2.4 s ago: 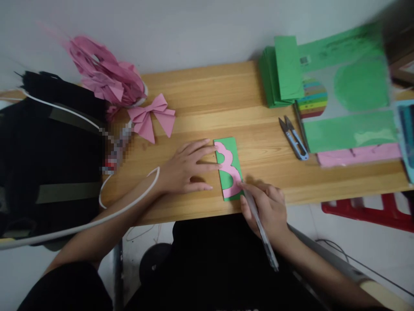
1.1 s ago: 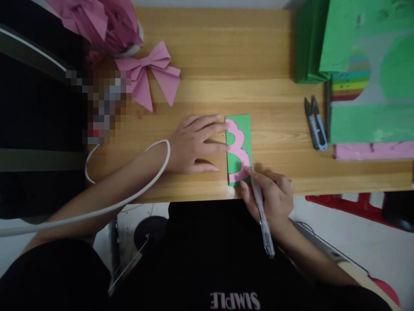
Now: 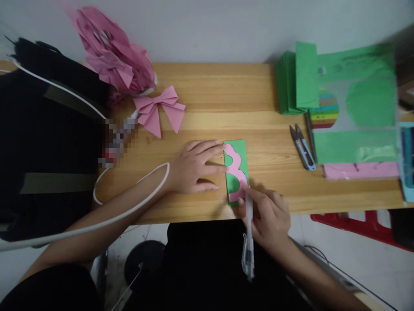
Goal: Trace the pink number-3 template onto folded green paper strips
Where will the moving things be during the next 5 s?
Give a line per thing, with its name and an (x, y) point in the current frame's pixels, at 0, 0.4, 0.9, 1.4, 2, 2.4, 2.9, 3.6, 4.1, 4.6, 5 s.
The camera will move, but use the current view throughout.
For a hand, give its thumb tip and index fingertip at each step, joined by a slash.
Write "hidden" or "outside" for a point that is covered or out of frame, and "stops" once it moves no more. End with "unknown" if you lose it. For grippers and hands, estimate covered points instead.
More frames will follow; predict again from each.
clear pen: (249, 233) (251, 234) (253, 234) (255, 235) (295, 155) (273, 145) (272, 146) (268, 146) (267, 147) (269, 146) (273, 148)
left hand: (217, 186)/(227, 169) (217, 191)/(229, 170) (216, 196)/(231, 170) (217, 200)/(231, 170) (220, 196)/(230, 170) stops
right hand: (242, 198)/(243, 190) (244, 198)/(243, 190) (243, 200)/(243, 190) (244, 199)/(243, 189) (249, 148)/(241, 155) (232, 145)/(234, 154) (231, 146)/(233, 155) (228, 146)/(230, 151) (228, 147)/(228, 150) (230, 144)/(231, 153) (231, 146)/(233, 156)

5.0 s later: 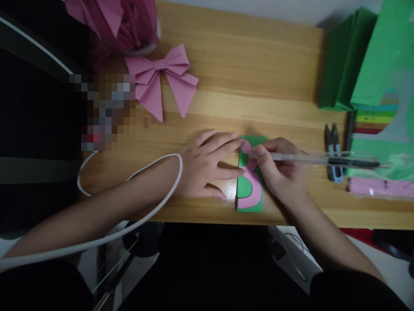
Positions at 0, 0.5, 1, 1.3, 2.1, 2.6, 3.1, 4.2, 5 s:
clear pen: (316, 160) (318, 160) (322, 162) (324, 161) (319, 168) (313, 165) (315, 164) (323, 160) (357, 168)
right hand: (255, 147)/(252, 158) (256, 148)/(253, 158) (259, 148)/(255, 158) (261, 150)/(258, 162) (253, 159)/(253, 172) (250, 159)/(249, 168) (252, 159)/(252, 170) (261, 149)/(259, 160) (307, 145)/(294, 150)

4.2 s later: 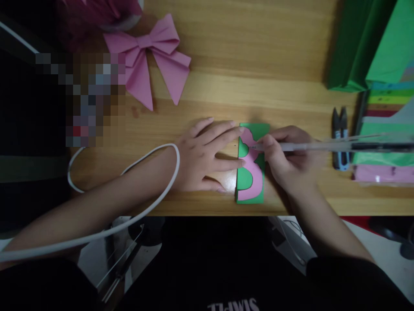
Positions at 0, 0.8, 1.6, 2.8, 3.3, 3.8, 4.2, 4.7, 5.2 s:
clear pen: (333, 146) (375, 154) (304, 203) (299, 200) (302, 202) (310, 205) (315, 210) (321, 214) (326, 220)
right hand: (263, 137)/(260, 149) (316, 129)/(300, 136) (266, 173)/(262, 172) (254, 174)/(253, 177) (254, 175)/(254, 178) (259, 175)/(259, 181) (266, 178)/(265, 185) (270, 181)/(268, 189) (270, 183)/(269, 193)

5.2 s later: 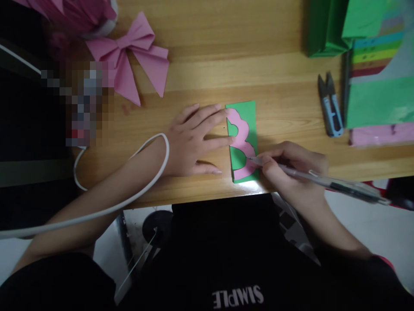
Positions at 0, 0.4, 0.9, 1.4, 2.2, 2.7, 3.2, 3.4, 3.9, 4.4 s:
clear pen: (317, 180) (318, 183) (318, 187) (321, 188) (322, 187) (317, 191) (308, 191) (303, 191) (297, 189) (315, 190)
right hand: (261, 157)/(262, 166) (260, 161)/(262, 170) (260, 166)/(260, 173) (266, 164)/(264, 172) (263, 162)/(262, 171) (261, 169)/(259, 175) (254, 172)/(252, 177) (250, 172)/(248, 178) (245, 172)/(244, 178) (260, 168)/(258, 173)

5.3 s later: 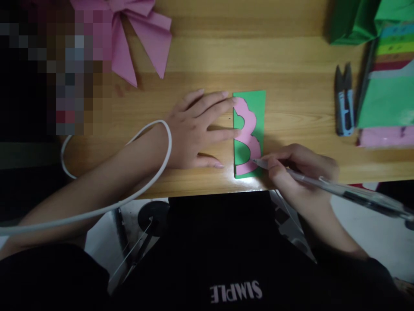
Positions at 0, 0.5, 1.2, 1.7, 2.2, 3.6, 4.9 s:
clear pen: (330, 187) (352, 199) (278, 200) outside (378, 244) hidden outside
pink number-3 template: (245, 135) (245, 135) (245, 138) (313, 107) (315, 121) stops
folded green paper strip: (249, 134) (249, 134) (249, 134) (249, 134) (249, 134) outside hidden
stack of folded green paper strips: (365, 19) (365, 19) (365, 19) (365, 19) (365, 19) (365, 19) outside
left hand: (223, 165)/(238, 134) (223, 166)/(237, 134) (227, 160)/(241, 117) (223, 158)/(227, 126) (224, 188)/(224, 155) (345, 76)/(309, 56) (289, 115)/(299, 98)
right hand: (266, 160)/(265, 167) (299, 164)/(280, 149) (240, 177)/(248, 152) (334, 157)/(325, 146) (297, 173)/(302, 144) outside outside

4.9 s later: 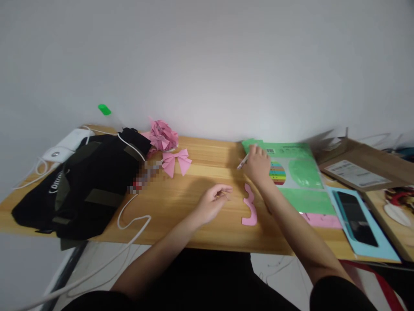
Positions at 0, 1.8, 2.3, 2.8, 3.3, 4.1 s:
clear pen: (244, 161) (216, 170) stops
stack of folded green paper strips: (252, 149) (262, 156) (259, 156) (262, 155) (231, 185) (231, 189)
left hand: (229, 196)/(231, 190) (254, 154)/(251, 155) (257, 149)/(254, 152) (268, 150)/(263, 150) (232, 196)/(228, 178) (239, 187)/(226, 179)
right hand: (242, 160)/(248, 149) (267, 148)/(268, 149) (256, 155)/(259, 154) (262, 152)/(263, 150) (226, 200)/(229, 179) (216, 209)/(229, 181)

